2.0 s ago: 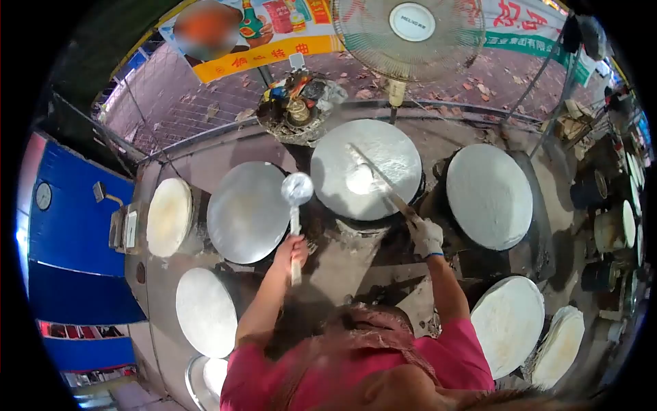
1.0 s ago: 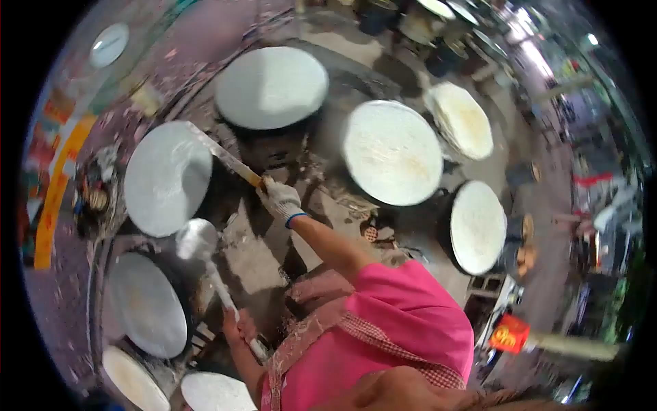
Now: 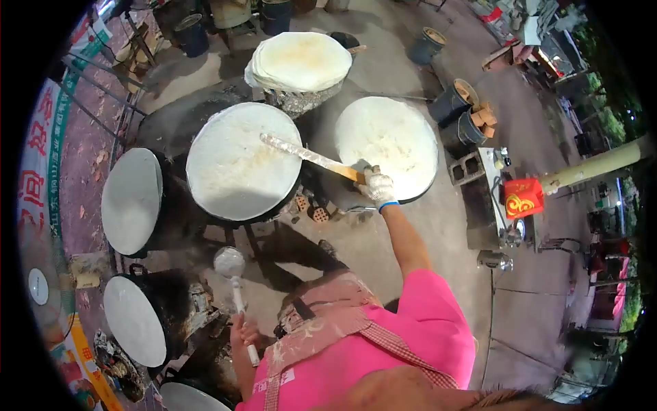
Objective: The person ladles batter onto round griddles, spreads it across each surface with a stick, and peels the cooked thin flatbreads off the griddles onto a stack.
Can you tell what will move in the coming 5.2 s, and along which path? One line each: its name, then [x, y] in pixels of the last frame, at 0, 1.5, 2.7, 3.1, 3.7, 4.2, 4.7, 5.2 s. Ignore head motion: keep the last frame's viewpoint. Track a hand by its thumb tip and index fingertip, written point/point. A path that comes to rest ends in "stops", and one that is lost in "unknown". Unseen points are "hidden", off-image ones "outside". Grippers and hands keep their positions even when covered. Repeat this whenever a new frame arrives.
metal ladle: [236, 288] [252, 289] [237, 345] [238, 290] [267, 283] [342, 336] [387, 343] [389, 334]
long flat spreading stick: [313, 157] [356, 37] [146, 61] outside [354, 35] [313, 256] [354, 243] [355, 237]
thin round flatbread: [387, 147] [298, 58] [307, 55] [307, 55] hidden hidden hidden hidden
thin round flatbread: [244, 160] [244, 160] [240, 103] [290, 33] [298, 59] [298, 64] stops
left hand: [238, 312]/[241, 327] [273, 309]/[282, 314] [250, 355]/[259, 365] [251, 308]/[254, 302] [284, 304]/[291, 299] [360, 346]/[375, 348] [407, 351]/[420, 352] [410, 341]/[423, 343]
right hand: [361, 186]/[368, 174] [339, 70]/[347, 78] [203, 66]/[211, 63] [336, 4]/[341, 8] [346, 63]/[349, 68] [371, 234]/[368, 230] [383, 221]/[381, 219] [374, 222]/[370, 219]

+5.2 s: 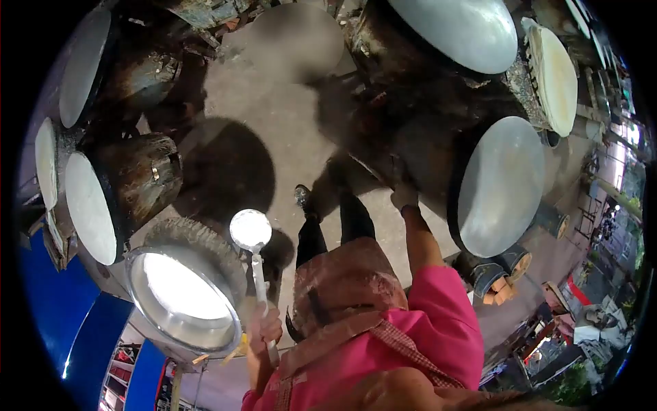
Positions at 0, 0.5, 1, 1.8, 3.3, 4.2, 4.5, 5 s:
metal ladle: [258, 267] [245, 270] [224, 272] [222, 350] [197, 320] [164, 410] [142, 399] outside
long flat spreading stick: [370, 173] [365, 161] [316, 128] [167, 321] [190, 312] [155, 361] [137, 349] [232, 322]
left hand: [259, 303]/[261, 324] [250, 307]/[253, 323] [236, 307]/[243, 328] [224, 347]/[227, 347] [199, 320]/[202, 316] outside/[173, 410] [163, 404]/[166, 404] [165, 410]/outside
right hand: [397, 193]/[398, 187] [394, 184]/[395, 173] [370, 142]/[371, 137] [158, 311]/[155, 303] [199, 312]/[198, 300] [175, 357]/[174, 347] [187, 357]/[189, 349] [323, 348]/[326, 337]

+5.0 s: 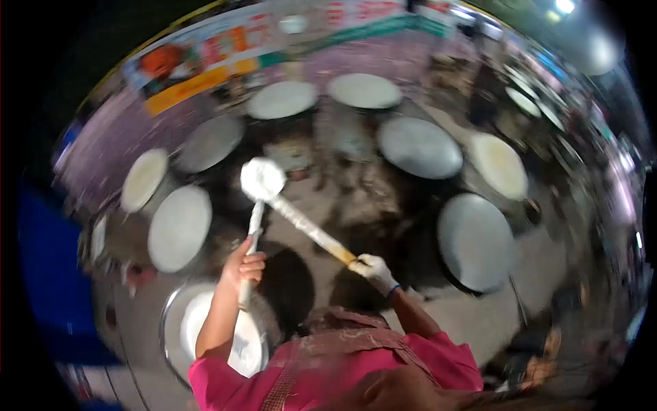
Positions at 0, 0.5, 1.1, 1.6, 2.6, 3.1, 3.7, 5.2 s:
metal ladle: [257, 214] [470, 208] [503, 209] [435, 203] [429, 173] [403, 205] [386, 214] [340, 196]
long flat spreading stick: [313, 232] [499, 280] [491, 263] [500, 263] [510, 244] [493, 230] [494, 253] [456, 259]
left hand: [249, 240]/[252, 252] [461, 215]/[450, 218] [481, 218]/[493, 205] [411, 209]/[424, 200] [411, 197]/[409, 198] [383, 220]/[380, 228] [373, 227]/[370, 234] [322, 206]/[315, 211]
right hand: [354, 267]/[356, 268] [477, 326]/[484, 328] [475, 288]/[478, 290] [478, 278]/[477, 279] [497, 275]/[493, 275] [500, 262]/[497, 268] [502, 274]/[498, 274] [429, 303]/[435, 300]

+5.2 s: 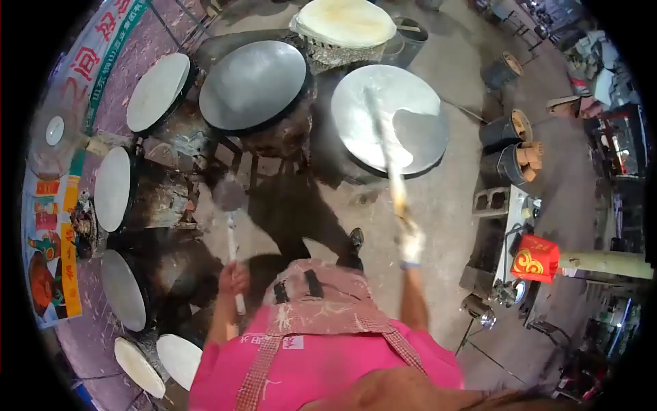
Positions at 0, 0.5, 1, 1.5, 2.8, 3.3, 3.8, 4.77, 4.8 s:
metal ladle: [232, 231] [230, 239] [252, 223] [291, 208] [282, 190] [368, 138] [301, 174] [339, 376] [339, 379]
long flat spreading stick: [390, 159] [353, 161] [412, 163] [435, 137] [424, 129] [428, 164] [351, 114] [306, 387] [311, 389]
left hand: [232, 260]/[233, 273] [227, 280]/[232, 295] [249, 266]/[249, 284] [282, 244]/[277, 258] [273, 217]/[270, 229] [378, 151]/[369, 149] [297, 191]/[286, 214] [336, 375]/[337, 373] [336, 378]/[337, 376]
right hand: [405, 225]/[406, 216] [369, 203]/[374, 199] [407, 204]/[409, 202] [430, 189]/[431, 190] [440, 162]/[441, 160] [427, 197]/[433, 199] [372, 185]/[381, 173] [291, 377]/[285, 373] [292, 381]/[285, 376]

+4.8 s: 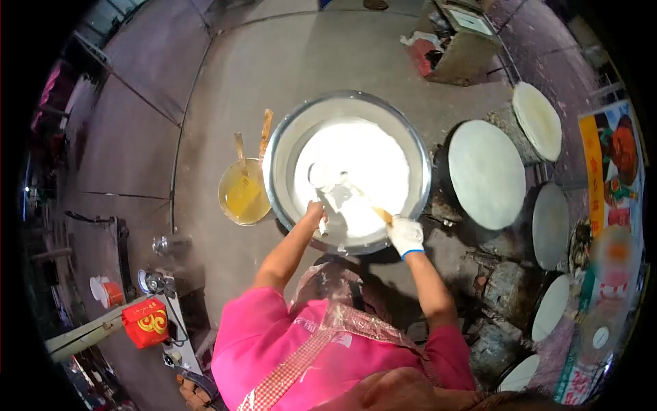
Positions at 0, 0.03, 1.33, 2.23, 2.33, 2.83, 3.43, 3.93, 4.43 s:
metal ladle: [319, 197] [319, 195] [362, 233] [562, 278] [568, 277] [564, 221] [568, 213] [533, 213] [530, 213]
long flat spreading stick: [368, 202] [360, 200] [412, 210] [529, 302] [532, 303] [568, 268] [571, 237] [566, 259] [567, 237]
left hand: [324, 201]/[323, 199] [324, 200]/[322, 199] [360, 237]/[351, 262] [558, 275]/[561, 283] [564, 273]/[567, 281] [554, 230]/[559, 219] [557, 223]/[564, 211] [515, 231]/[522, 216] [514, 240]/[520, 222]
right hand: [391, 225]/[399, 224] [391, 221]/[398, 221] [446, 250]/[445, 246] [521, 332]/[521, 329] [520, 339]/[522, 337] [556, 294]/[554, 292] [561, 261]/[560, 261] [558, 267]/[556, 265] [561, 269]/[558, 268]

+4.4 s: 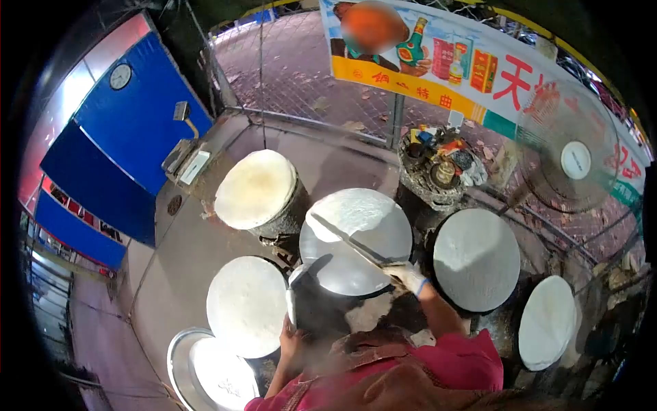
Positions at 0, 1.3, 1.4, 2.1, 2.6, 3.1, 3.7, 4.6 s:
metal ladle: [291, 293] [294, 351] [293, 356] [282, 369] [260, 387] [255, 391] [280, 372] [294, 359]
long flat spreading stick: [351, 242] [358, 236] [340, 224] [388, 272] [353, 294] [387, 289] [371, 306] [397, 277]
left hand: [298, 331]/[287, 314] [320, 380]/[303, 368] [319, 384]/[302, 373] [304, 400]/[287, 387] outside/[267, 403] outside [287, 402]/[287, 404] [295, 387]/[297, 389]
right hand: [389, 268]/[388, 270] [392, 239]/[394, 240] [379, 229]/[381, 232] [438, 264]/[441, 265] [371, 333]/[378, 327] [387, 317]/[390, 314] [387, 322]/[389, 320] [395, 278]/[399, 272]

